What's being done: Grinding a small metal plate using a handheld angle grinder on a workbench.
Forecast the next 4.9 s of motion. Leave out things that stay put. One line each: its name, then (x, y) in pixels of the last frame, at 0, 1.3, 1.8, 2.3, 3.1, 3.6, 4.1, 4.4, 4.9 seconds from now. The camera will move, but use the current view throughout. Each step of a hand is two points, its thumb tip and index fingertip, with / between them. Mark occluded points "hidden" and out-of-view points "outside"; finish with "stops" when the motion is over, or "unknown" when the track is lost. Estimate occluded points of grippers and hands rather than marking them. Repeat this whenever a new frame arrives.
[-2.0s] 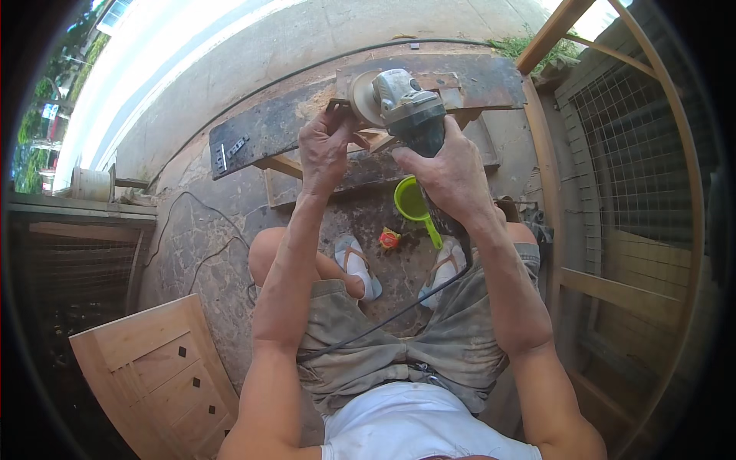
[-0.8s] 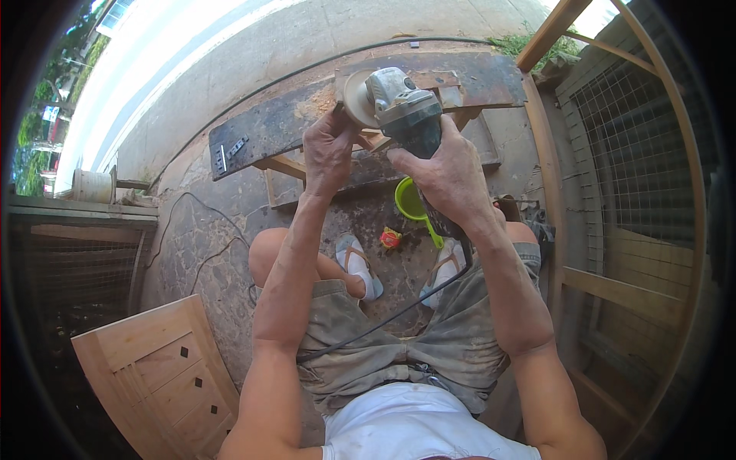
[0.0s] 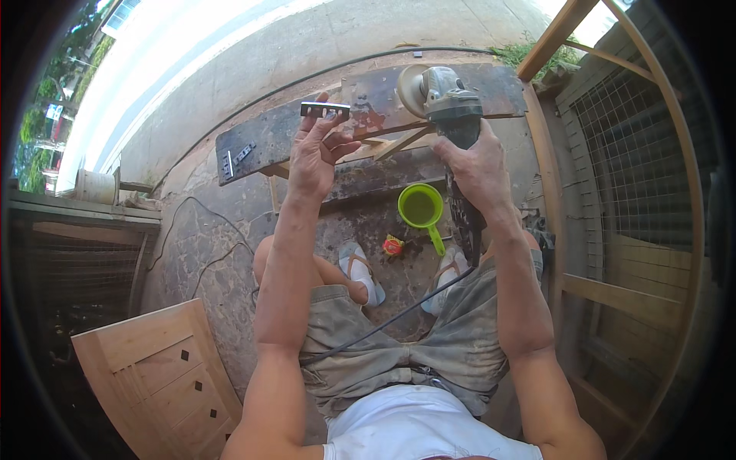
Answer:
grey and dark green angle grinder: (458, 128) (501, 126) (484, 118) (455, 117) (467, 91) (486, 94) (427, 126) (416, 131) (410, 132)
small slotted metal plate: (325, 110) hidden hidden (299, 125) (306, 93) (327, 82) (324, 108) stops
left hand: (325, 117)/(326, 101) (419, 210)/(416, 210) (418, 209)/(415, 208) (311, 127)/(320, 120) (306, 89)/(315, 83) (331, 89)/(341, 87) (331, 111)/(335, 104) (333, 113)/(336, 106) (335, 117)/(339, 109)
right hand: (433, 141)/(454, 130) (477, 125)/(483, 125) (469, 119)/(475, 119) (439, 124)/(447, 119) (450, 110)/(451, 104) (462, 115)/(460, 108) (407, 143)/(426, 128) (397, 150)/(423, 132) (393, 153)/(418, 134)

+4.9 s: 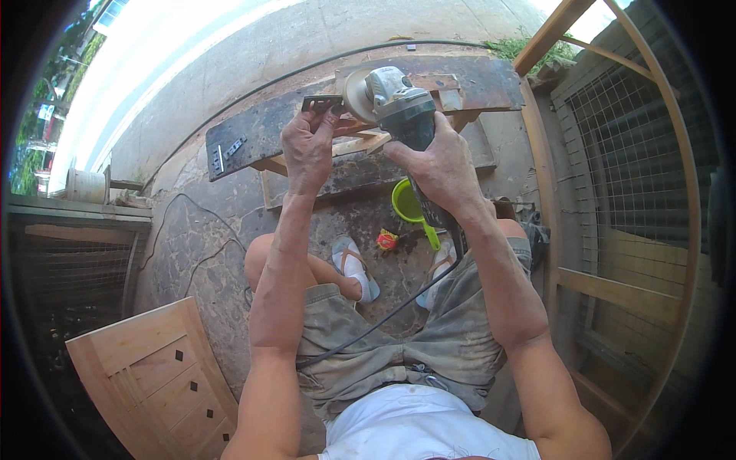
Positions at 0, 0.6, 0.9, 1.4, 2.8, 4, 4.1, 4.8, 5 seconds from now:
grey and dark green angle grinder: (412, 125) (413, 126) (444, 111) (432, 106) (414, 127) (405, 129) stops
small slotted metal plate: (323, 103) (326, 104) (356, 93) (342, 97) (332, 105) (328, 111) stops
left hand: (334, 109)/(338, 100) (334, 110)/(336, 100) (361, 101)/(367, 96) (344, 103)/(351, 103) (348, 111)/(352, 103) (349, 115)/(356, 110) stops
right hand: (394, 146)/(420, 127) (394, 146)/(419, 127) (428, 132)/(434, 113) (413, 127)/(419, 111) (395, 150)/(418, 131) (388, 155)/(414, 131) stops

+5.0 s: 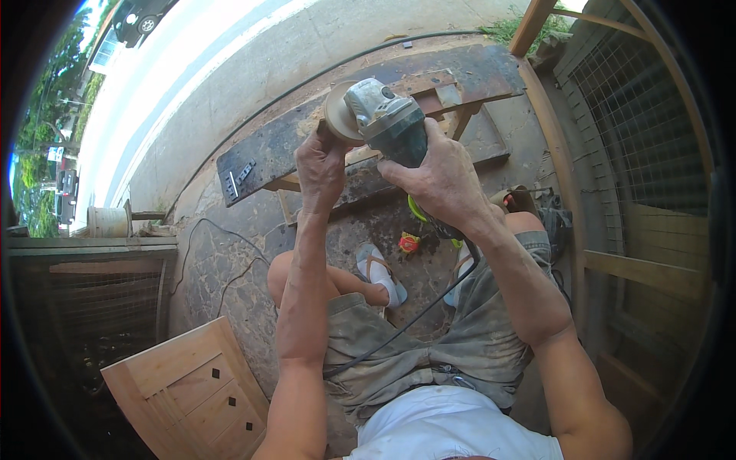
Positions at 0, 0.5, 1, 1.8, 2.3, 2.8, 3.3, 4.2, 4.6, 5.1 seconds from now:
grey and dark green angle grinder: (400, 136) (407, 134) (418, 127) (405, 131) (409, 135) (411, 135) (410, 135) (434, 122) (437, 120) (423, 128)
small slotted metal plate: (325, 128) (323, 125) (308, 123) (323, 124) (330, 129) (331, 126) (330, 127) (295, 121) (296, 123) (321, 123)
left hand: (347, 129)/(353, 124) (339, 129)/(344, 123) (320, 125)/(324, 116) (341, 127)/(345, 120) (348, 131)/(357, 125) (347, 132)/(355, 122) (347, 131)/(356, 122) (298, 127)/(301, 110) (299, 126)/(306, 113) (331, 125)/(335, 118)
right hand: (388, 166)/(413, 136) (394, 163)/(417, 137) (404, 154)/(428, 130) (395, 160)/(418, 134) (395, 163)/(418, 137) (397, 163)/(418, 138) (396, 163)/(418, 136) (417, 145)/(438, 127) (419, 143)/(440, 126) (407, 152)/(430, 134)

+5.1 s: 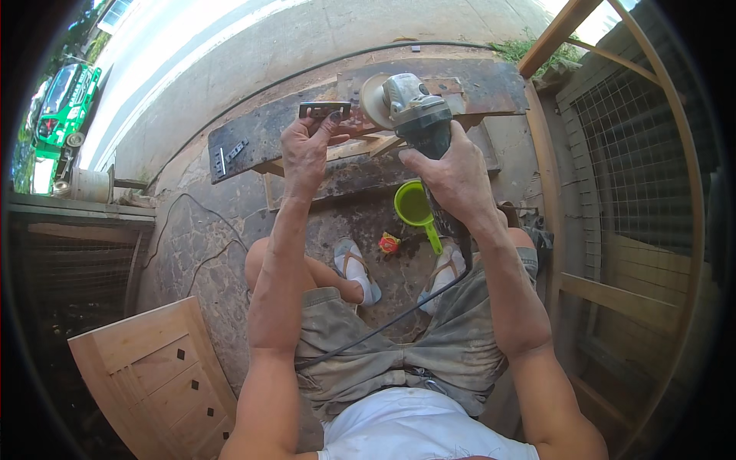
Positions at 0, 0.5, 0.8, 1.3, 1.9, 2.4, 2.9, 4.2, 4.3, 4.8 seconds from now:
small slotted metal plate: (324, 110) (331, 111) (333, 110) (333, 109) (336, 112) (338, 115) (341, 115) (330, 110) stops
left hand: (334, 113)/(339, 108) (343, 114)/(347, 110) (348, 116)/(352, 110) (347, 117)/(350, 109) (352, 119)/(357, 115) (357, 121)/(363, 115) (359, 122)/(365, 115) (340, 114)/(345, 108) (343, 115)/(346, 110) (348, 117)/(350, 111)
right hand: (409, 152)/(432, 138) (404, 156)/(427, 140) (404, 155)/(428, 140) (403, 158)/(426, 141) (398, 158)/(418, 138) (397, 159)/(418, 139) (397, 159)/(421, 139) (408, 154)/(431, 137) stops

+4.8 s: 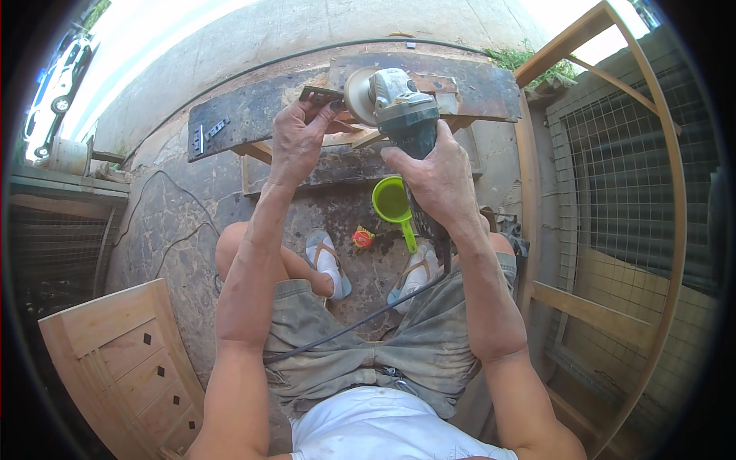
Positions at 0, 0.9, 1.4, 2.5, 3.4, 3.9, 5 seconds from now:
grey and dark green angle grinder: (411, 130) (409, 131) (407, 130) (453, 124) (517, 145) (490, 131) (435, 115)
small slotted metal plate: (323, 97) (328, 100) (331, 104) (321, 102) hidden hidden (285, 97)
left hand: (337, 104)/(340, 98) (343, 113)/(350, 104) (351, 115)/(357, 105) (329, 107)/(333, 91) (396, 210)/(393, 213) (400, 210)/(396, 212) (288, 101)/(296, 90)
right hand: (392, 151)/(419, 137) (388, 153)/(416, 137) (386, 153)/(412, 137) (429, 134)/(446, 124) (500, 142)/(504, 140) (467, 130)/(474, 126) (407, 130)/(420, 113)

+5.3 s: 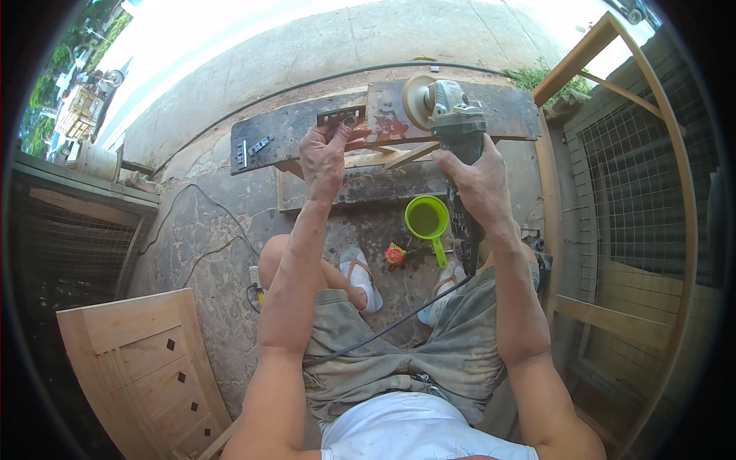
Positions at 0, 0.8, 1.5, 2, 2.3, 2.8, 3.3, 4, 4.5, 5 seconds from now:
grey and dark green angle grinder: (461, 138) (446, 145) (434, 152) (444, 146) stops
small slotted metal plate: (342, 116) (360, 122) (360, 130) (368, 119) (364, 123) (366, 124) (366, 127) (364, 124) (357, 120) (355, 120)
left hand: (349, 119)/(352, 112) (372, 125)/(371, 118) (371, 131)/(374, 125) (380, 125)/(383, 121) (378, 128)/(384, 123) (381, 125)/(388, 126) (385, 132)/(392, 128) (381, 131)/(387, 126) (369, 125)/(369, 117) (366, 123)/(365, 118)

